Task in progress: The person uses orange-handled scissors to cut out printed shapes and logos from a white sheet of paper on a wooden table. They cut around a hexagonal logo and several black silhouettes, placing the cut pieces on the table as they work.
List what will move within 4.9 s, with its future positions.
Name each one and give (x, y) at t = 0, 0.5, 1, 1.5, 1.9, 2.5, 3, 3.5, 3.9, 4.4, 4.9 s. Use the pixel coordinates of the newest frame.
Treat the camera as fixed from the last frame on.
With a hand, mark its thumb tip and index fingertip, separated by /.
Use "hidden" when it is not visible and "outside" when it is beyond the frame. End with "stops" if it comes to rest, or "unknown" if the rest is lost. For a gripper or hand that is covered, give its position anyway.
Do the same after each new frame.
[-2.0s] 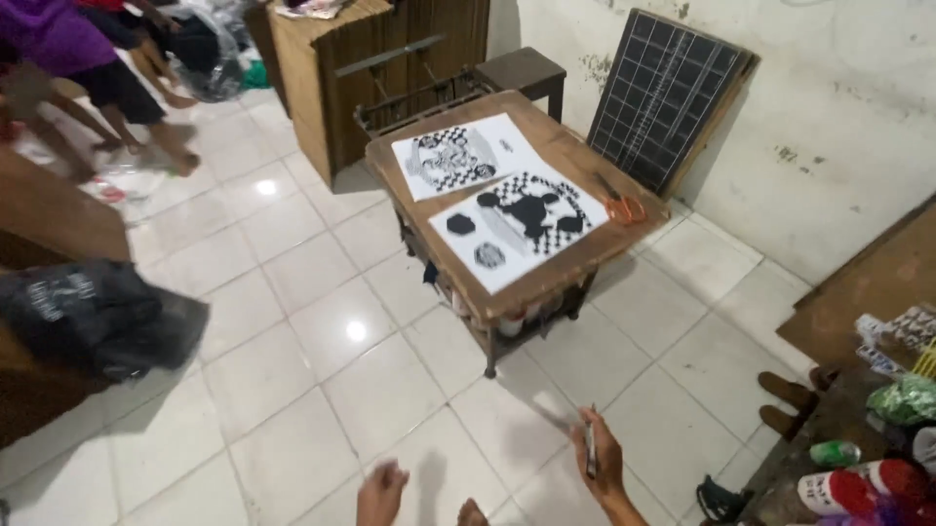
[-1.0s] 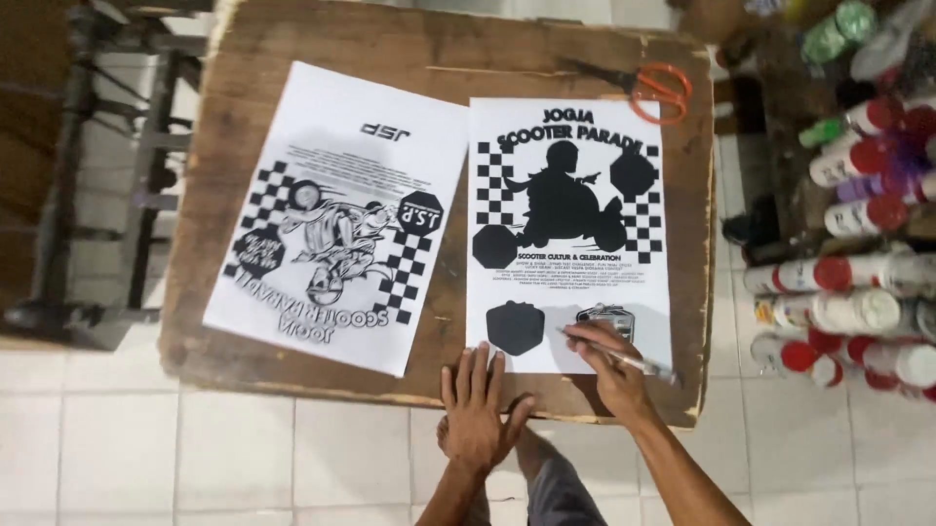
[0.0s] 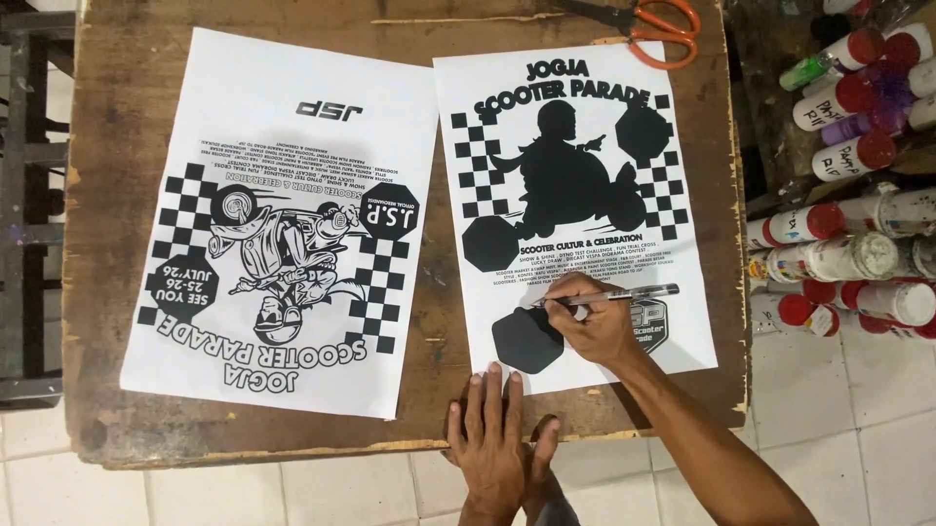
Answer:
pen: (611, 295) (620, 288) (566, 295) (390, 238) (349, 304) (334, 95) (339, 113) stops
orange-handled scissors: (632, 22) (632, 22) (632, 22) (632, 22) (632, 22) (632, 22) (632, 22) (633, 22) (806, 228) (801, 457) (733, 495)
paper sheet with black scooter silhouette: (572, 218) (572, 218) (572, 218) (572, 218) (572, 218) (572, 218) (572, 218) (572, 218) (572, 221) (546, 289) (531, 277)
paper sheet with scooter line drawing: (282, 221) (282, 221) (282, 221) (256, 245) (229, 267) (202, 224) (188, 212) stops
right hand: (549, 302)/(545, 298) (557, 296)/(554, 292) (527, 335)/(532, 276) (425, 241)/(404, 220) (392, 316)/(387, 272) (367, 141)/(368, 113) (642, 61)/(645, 5) (674, 62)/(660, 22) (820, 262)/(782, 222) (794, 490)/(774, 436) (745, 516)/(713, 492)

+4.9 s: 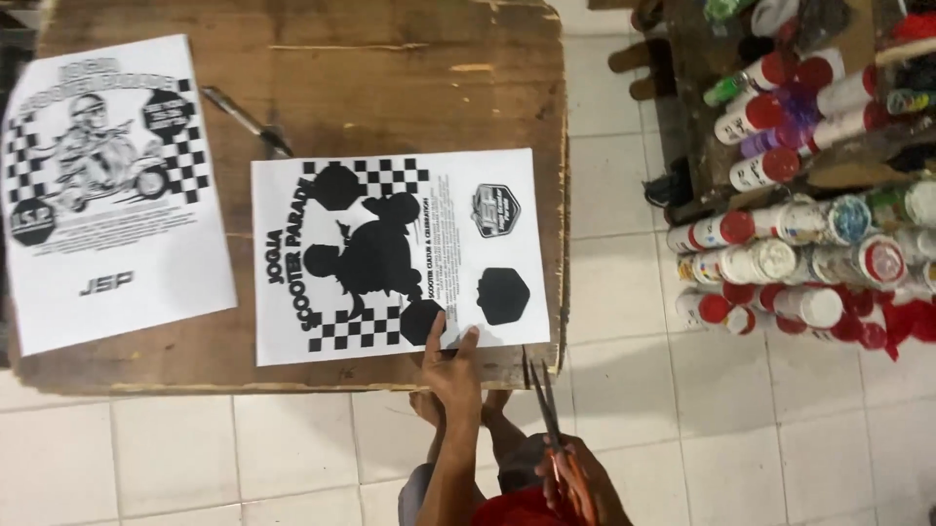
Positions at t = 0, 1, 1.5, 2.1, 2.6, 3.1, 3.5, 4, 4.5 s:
orange-handled scissors: (554, 438) (540, 407) (536, 405) (535, 401) (534, 398) (547, 416) (547, 419) (544, 416) (543, 443)
paper sheet with black scooter silhouette: (399, 256) (396, 253) (392, 258) (390, 269) (395, 275) (414, 265) (418, 266) (423, 267) (409, 263)
left hand: (474, 329)/(436, 312) (474, 329)/(443, 312) (473, 334)/(439, 317) (470, 346)/(435, 328) (469, 356)/(433, 336) (459, 371)/(429, 340) (458, 371)/(429, 341) (459, 376)/(431, 344) (440, 398)/(418, 373)
right hand: (558, 453)/(543, 437) (534, 410)/(530, 408) (530, 411)/(526, 406) (526, 409)/(524, 404) (529, 405)/(525, 398) (545, 418)/(532, 408) (547, 423)/(533, 413) (541, 423)/(530, 413) (543, 450)/(527, 448)

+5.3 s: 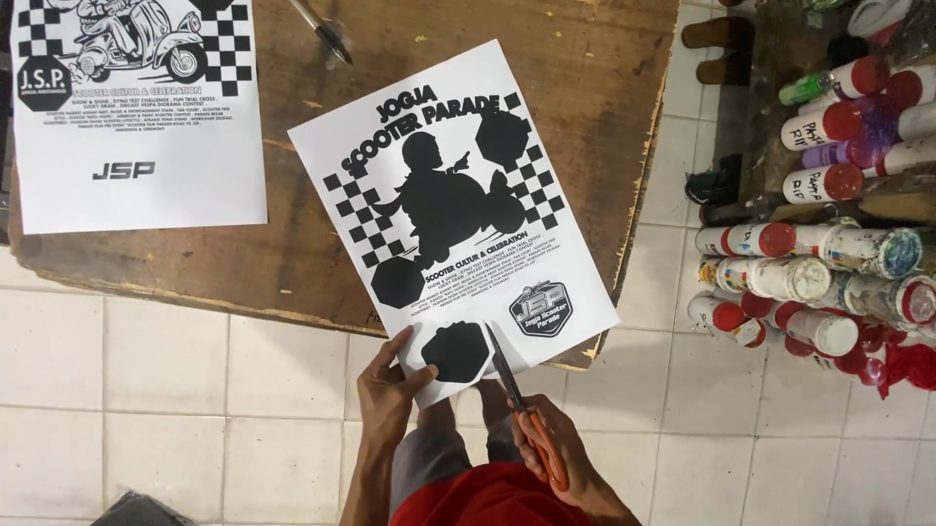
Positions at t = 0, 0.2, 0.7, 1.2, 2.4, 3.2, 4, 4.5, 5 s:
orange-handled scissors: (524, 411) (522, 412) (511, 412) (523, 382) (503, 352) (480, 340) (460, 304) (454, 310) (452, 322)
paper sheet with black scooter silhouette: (450, 219) (452, 219) (462, 230) (457, 215) (442, 214) (399, 235) (339, 252) (316, 277) (244, 346)
left hand: (436, 370)/(413, 329) (435, 370)/(412, 329) (421, 368)/(406, 325) (424, 348)/(390, 342) (394, 356)/(352, 342) (357, 379)/(312, 348) (313, 392)/(263, 331) (305, 422)/(253, 349) outside/(172, 408)
right hand: (522, 413)/(509, 412) (517, 417)/(510, 414) (507, 414)/(500, 408) (525, 390)/(505, 388) (506, 358)/(504, 354) (486, 348)/(471, 344) (475, 326)/(468, 313) (475, 339)/(455, 314) (466, 343)/(453, 322)

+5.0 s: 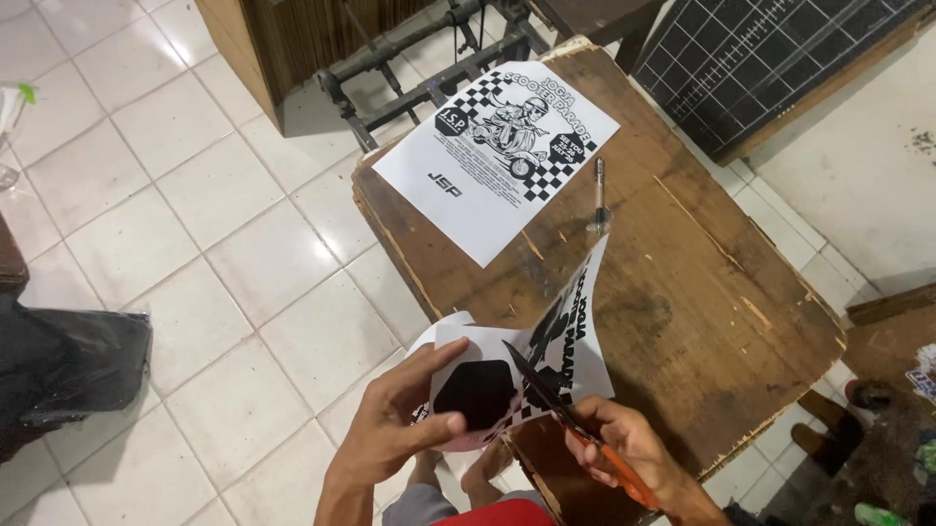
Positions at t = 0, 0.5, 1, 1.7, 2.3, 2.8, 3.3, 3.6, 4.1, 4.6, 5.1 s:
orange-handled scissors: (581, 431) (606, 422) (612, 429) (615, 438) (635, 456) (632, 473) (633, 470) (645, 458) (686, 418) (715, 391) (702, 404)
paper sheet with black scooter silhouette: (547, 354) (538, 375) (545, 378) (544, 383) (526, 407) (536, 409) (538, 409) (545, 402) (572, 331) (576, 342) (610, 364)
black hexagonal paper cutout: hidden hidden hidden hidden hidden hidden hidden (501, 508) (595, 440) (433, 267) (462, 280)
left hand: (466, 418)/(471, 344) (468, 404)/(484, 358) (475, 415)/(493, 365) (494, 445)/(518, 391) (489, 479)/(525, 417) (502, 496)/(543, 453) (513, 495)/(552, 451) (516, 491)/(561, 429) (581, 398)/(575, 290) (416, 251)/(402, 214) (439, 271)/(422, 253)
right hand: (588, 450)/(573, 431) (609, 444)/(589, 416) (622, 455)/(599, 423) (623, 470)/(602, 432) (651, 482)/(623, 458) (645, 504)/(601, 476) (642, 500)/(605, 471) (659, 499)/(626, 468) (532, 481)/(510, 476) (659, 391)/(702, 404) (665, 406)/(713, 401)

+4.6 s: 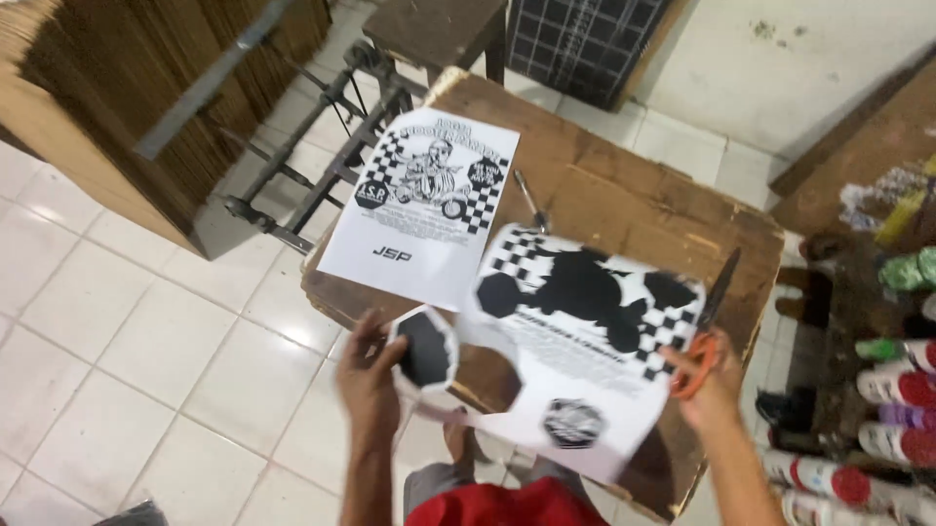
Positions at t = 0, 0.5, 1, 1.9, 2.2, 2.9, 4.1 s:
orange-handled scissors: (705, 333) (700, 342) (700, 347) (757, 476) (640, 488) (632, 476) (629, 483)
paper sheet with black scooter silhouette: (573, 343) (609, 343) (624, 359) (593, 342) (585, 335) (561, 333) (552, 342)
black hexagonal paper cutout: (423, 349) (450, 336) stops
left hand: (401, 342)/(372, 312) (425, 339)/(402, 330) (533, 435)/(519, 417) (567, 403)/(562, 378) (568, 403)/(548, 374) (523, 412)/(538, 408) (518, 428)/(530, 419)
right hand: (661, 355)/(700, 349) (671, 358)/(707, 335) (687, 370)/(702, 340) (766, 481)/(753, 466) (644, 493)/(626, 473) (633, 474)/(624, 476) (627, 480)/(617, 473)

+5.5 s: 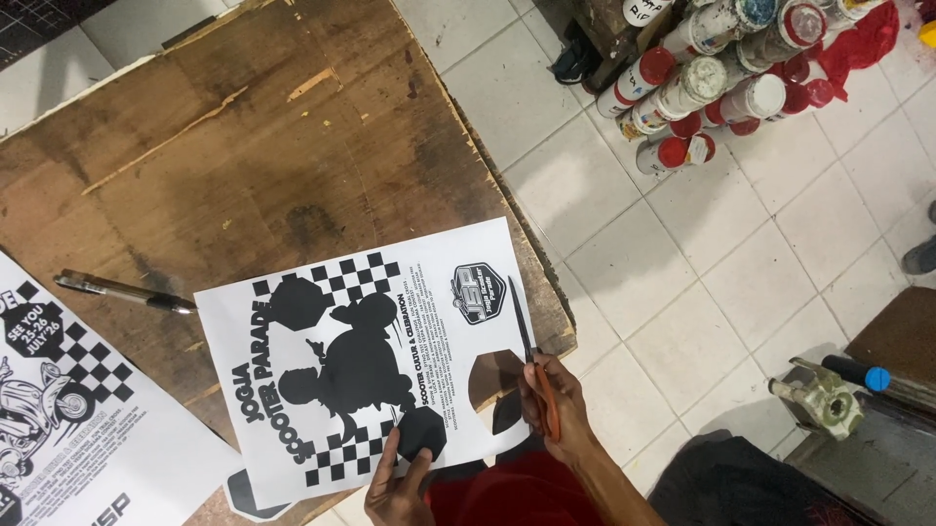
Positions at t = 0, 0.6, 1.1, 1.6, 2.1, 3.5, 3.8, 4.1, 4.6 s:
orange-handled scissors: (534, 362) (548, 363) (568, 376) (570, 379) (566, 369) (578, 396) stops
paper sheet with black scooter silhouette: (367, 358) (378, 356) (384, 339) (386, 342) (388, 343) (366, 320) stops
left hand: (421, 468)/(427, 450) (412, 457)/(421, 449) (396, 445)/(374, 415) (397, 447)/(372, 416) (398, 451)/(374, 417) (526, 419)/(528, 407) (503, 404)/(479, 386) (506, 389)/(475, 381) (507, 391)/(478, 382)
right hand: (527, 369)/(528, 376) (547, 367)/(539, 362) (569, 379)/(566, 385) (565, 382)/(563, 387) (561, 377)/(562, 381) (588, 394)/(559, 402) (591, 391)/(562, 404) (580, 403)/(564, 401) (579, 403)/(566, 399)

